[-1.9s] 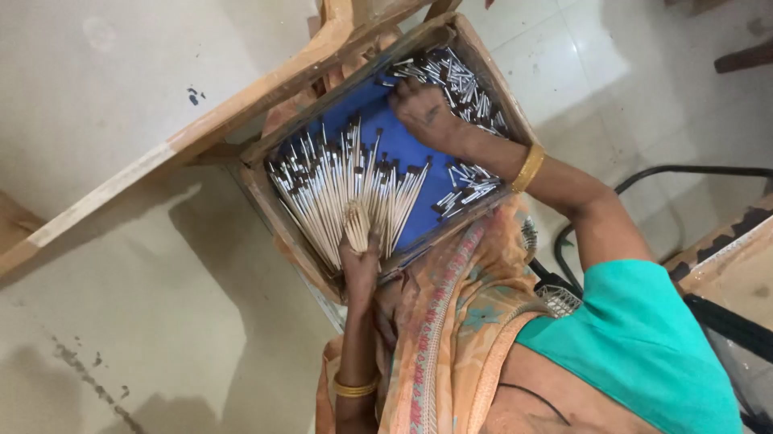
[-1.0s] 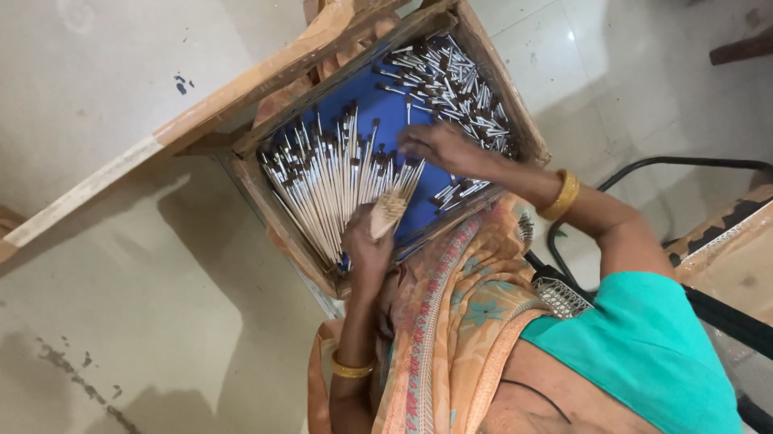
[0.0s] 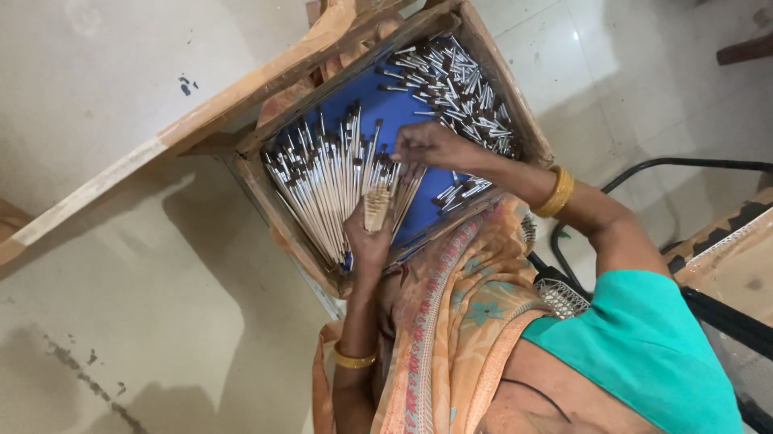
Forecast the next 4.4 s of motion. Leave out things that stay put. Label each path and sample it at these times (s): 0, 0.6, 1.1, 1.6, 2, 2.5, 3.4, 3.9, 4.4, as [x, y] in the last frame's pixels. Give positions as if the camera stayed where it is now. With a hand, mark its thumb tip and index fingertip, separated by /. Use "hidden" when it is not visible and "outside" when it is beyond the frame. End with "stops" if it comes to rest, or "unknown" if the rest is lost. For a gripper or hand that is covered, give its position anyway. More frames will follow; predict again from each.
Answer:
bundle of wooden brush handles: [376, 211] [356, 207] [393, 213] [358, 217] [363, 209] [367, 209] [359, 209] [367, 217] [361, 211]
left hand: [393, 210]/[388, 199] [380, 202]/[381, 189] [392, 211]/[389, 200] [377, 216]/[347, 211] [387, 205]/[391, 192] [391, 205]/[386, 194] [382, 204]/[387, 192] [370, 223]/[371, 212] [383, 207]/[355, 201]
right hand: [410, 123]/[399, 128] [401, 122]/[399, 126] [396, 155]/[403, 160] [407, 90]/[403, 82] [406, 142]/[404, 141] [398, 151]/[405, 156] [400, 133]/[399, 136] [410, 111]/[409, 105] [405, 112]/[405, 110]

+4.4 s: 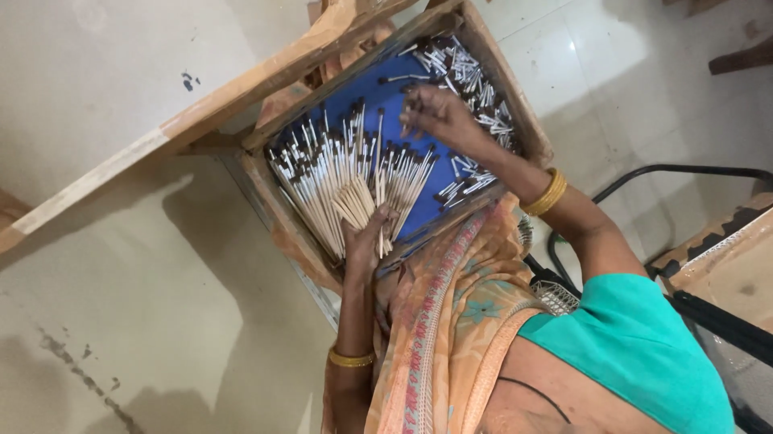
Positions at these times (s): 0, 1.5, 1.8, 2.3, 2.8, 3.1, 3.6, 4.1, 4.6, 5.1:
bundle of wooden brush handles: [360, 212] [349, 219] [346, 220] [348, 220] [350, 229] [335, 225] [349, 213] [364, 222] [341, 215] [365, 208]
brush head with metal ferrule: hidden [385, 153] [385, 160] [394, 167] hidden hidden hidden hidden hidden hidden
left hand: [381, 208]/[354, 202] [370, 212]/[374, 199] [365, 216]/[373, 205] [372, 218]/[376, 206] [366, 228]/[361, 221] [356, 218]/[357, 213] [378, 210]/[375, 199] [360, 226]/[356, 216] [373, 207]/[370, 193] [388, 208]/[395, 197]
right hand: [404, 114]/[404, 113] [388, 140]/[386, 140] [389, 148]/[388, 149] [397, 159]/[400, 158] [409, 97]/[401, 85] [401, 82]/[399, 67] [390, 149]/[389, 150] [404, 135]/[413, 140] [403, 110]/[404, 108] [408, 150]/[412, 149]

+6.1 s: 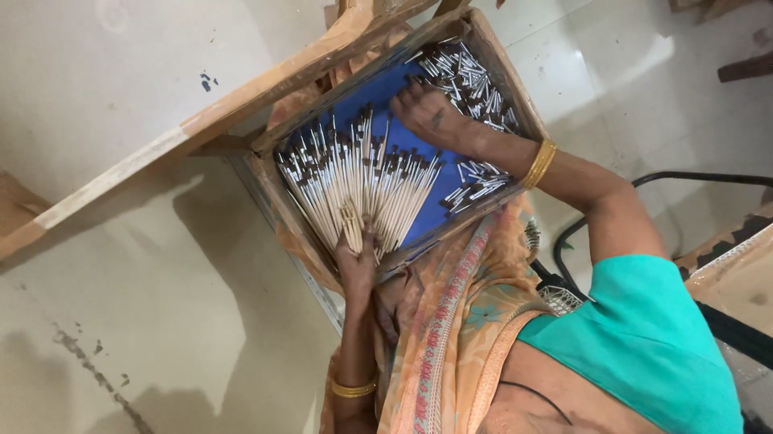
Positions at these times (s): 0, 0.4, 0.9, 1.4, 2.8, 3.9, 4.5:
bundle of wooden brush handles: [351, 228] [365, 209] [391, 222] [349, 216] [351, 211] [348, 213] [363, 214]
brush head with metal ferrule: hidden hidden hidden hidden hidden [396, 123] [405, 164]
left hand: [368, 227]/[368, 218] [390, 207]/[396, 194] [389, 229]/[391, 217] [373, 210]/[371, 203] [377, 205]/[380, 188] [375, 213]/[379, 211] [391, 212]/[394, 204]
right hand: [410, 108]/[404, 100] [411, 138]/[408, 141] [408, 165]/[408, 170] [406, 87]/[401, 78] [396, 124]/[392, 127] [401, 117]/[399, 115] [407, 156]/[409, 157]

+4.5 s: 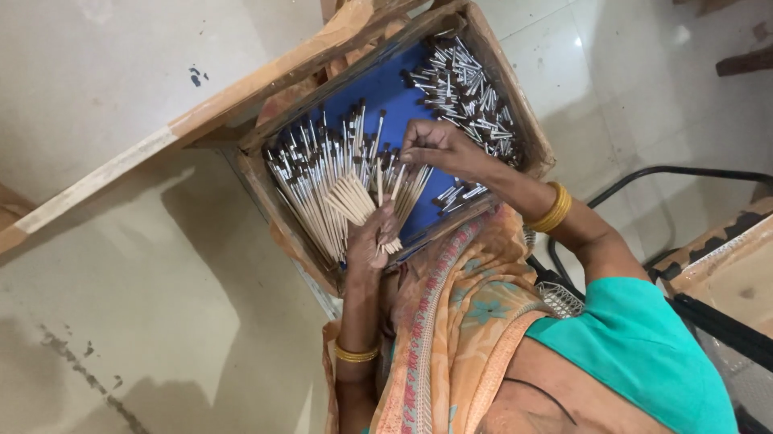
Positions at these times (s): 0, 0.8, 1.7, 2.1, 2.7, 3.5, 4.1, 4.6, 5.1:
bundle of wooden brush handles: [361, 210] [360, 212] [394, 214] [351, 220] [363, 207] [388, 218] [355, 219] [359, 213] [392, 217]
left hand: [389, 208]/[393, 199] [370, 216]/[357, 194] [396, 211]/[395, 193] [364, 226]/[365, 210] [383, 200]/[390, 186] [397, 211]/[398, 202] [363, 233]/[358, 216] [380, 209]/[385, 196] [382, 224]/[380, 209]
right hand: [407, 151]/[409, 153] [408, 93]/[416, 88] [410, 154]/[413, 157] [412, 88]/[400, 85] [410, 136]/[405, 136] [415, 157]/[419, 159] [417, 104]/[406, 97] [404, 146]/[404, 147] [401, 148]/[408, 159]

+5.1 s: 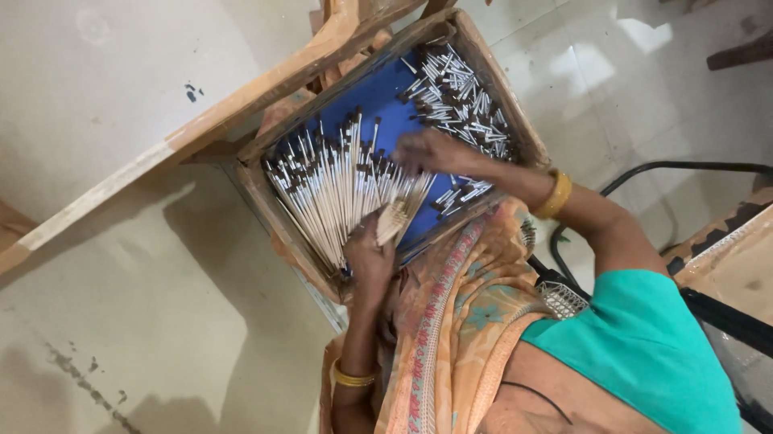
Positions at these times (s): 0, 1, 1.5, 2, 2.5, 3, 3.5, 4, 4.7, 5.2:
bundle of wooden brush handles: [390, 223] [358, 211] [370, 220] [390, 197] [354, 204] [362, 203] [360, 221] [363, 209] [361, 225] [367, 198]
left hand: [381, 231]/[378, 216] [386, 210]/[389, 197] [370, 232]/[371, 219] [388, 220]/[376, 191] [382, 202]/[374, 187] [390, 196]/[394, 184] [373, 227]/[370, 216] [384, 206]/[390, 191] [369, 230]/[371, 215] [392, 193]/[398, 181]
right hand: [397, 154]/[404, 165] [406, 144]/[405, 149] [426, 101]/[411, 79] [423, 94]/[411, 84] [417, 85]/[409, 71] [405, 141]/[406, 142] [401, 94]/[405, 89] [408, 140]/[401, 141] [437, 79]/[434, 85] [414, 113]/[412, 115]

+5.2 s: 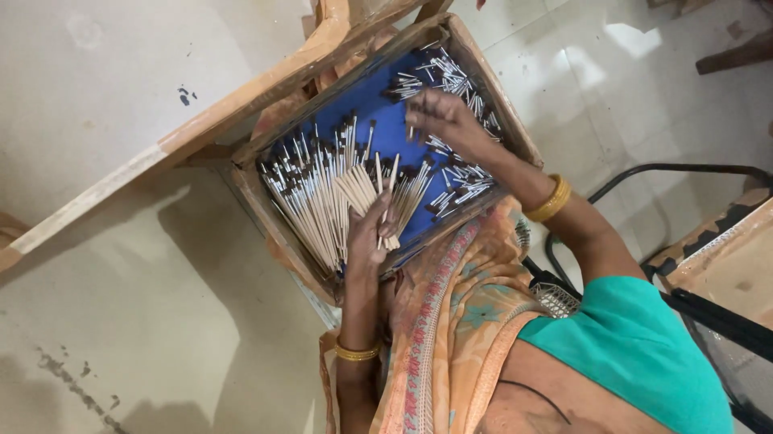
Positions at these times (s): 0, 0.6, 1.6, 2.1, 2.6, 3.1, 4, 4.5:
bundle of wooden brush handles: [365, 201] [366, 207] [344, 227] [361, 212] [367, 224] [358, 206] [343, 212] [355, 206]
brush head with metal ferrule: [411, 130] [410, 149] hidden hidden hidden hidden hidden hidden
left hand: [390, 197]/[395, 184] [392, 203]/[396, 189] [355, 228]/[339, 212] [383, 206]/[392, 194] [369, 229]/[362, 213] [382, 210]/[383, 202] [361, 212]/[347, 197] [379, 205]/[382, 192]
right hand: [411, 117]/[409, 119] [414, 138]/[415, 139] [409, 85]/[395, 72] [405, 139]/[404, 141] [409, 101]/[405, 96] [406, 118]/[407, 114] [379, 96]/[369, 86] [393, 141]/[393, 143]

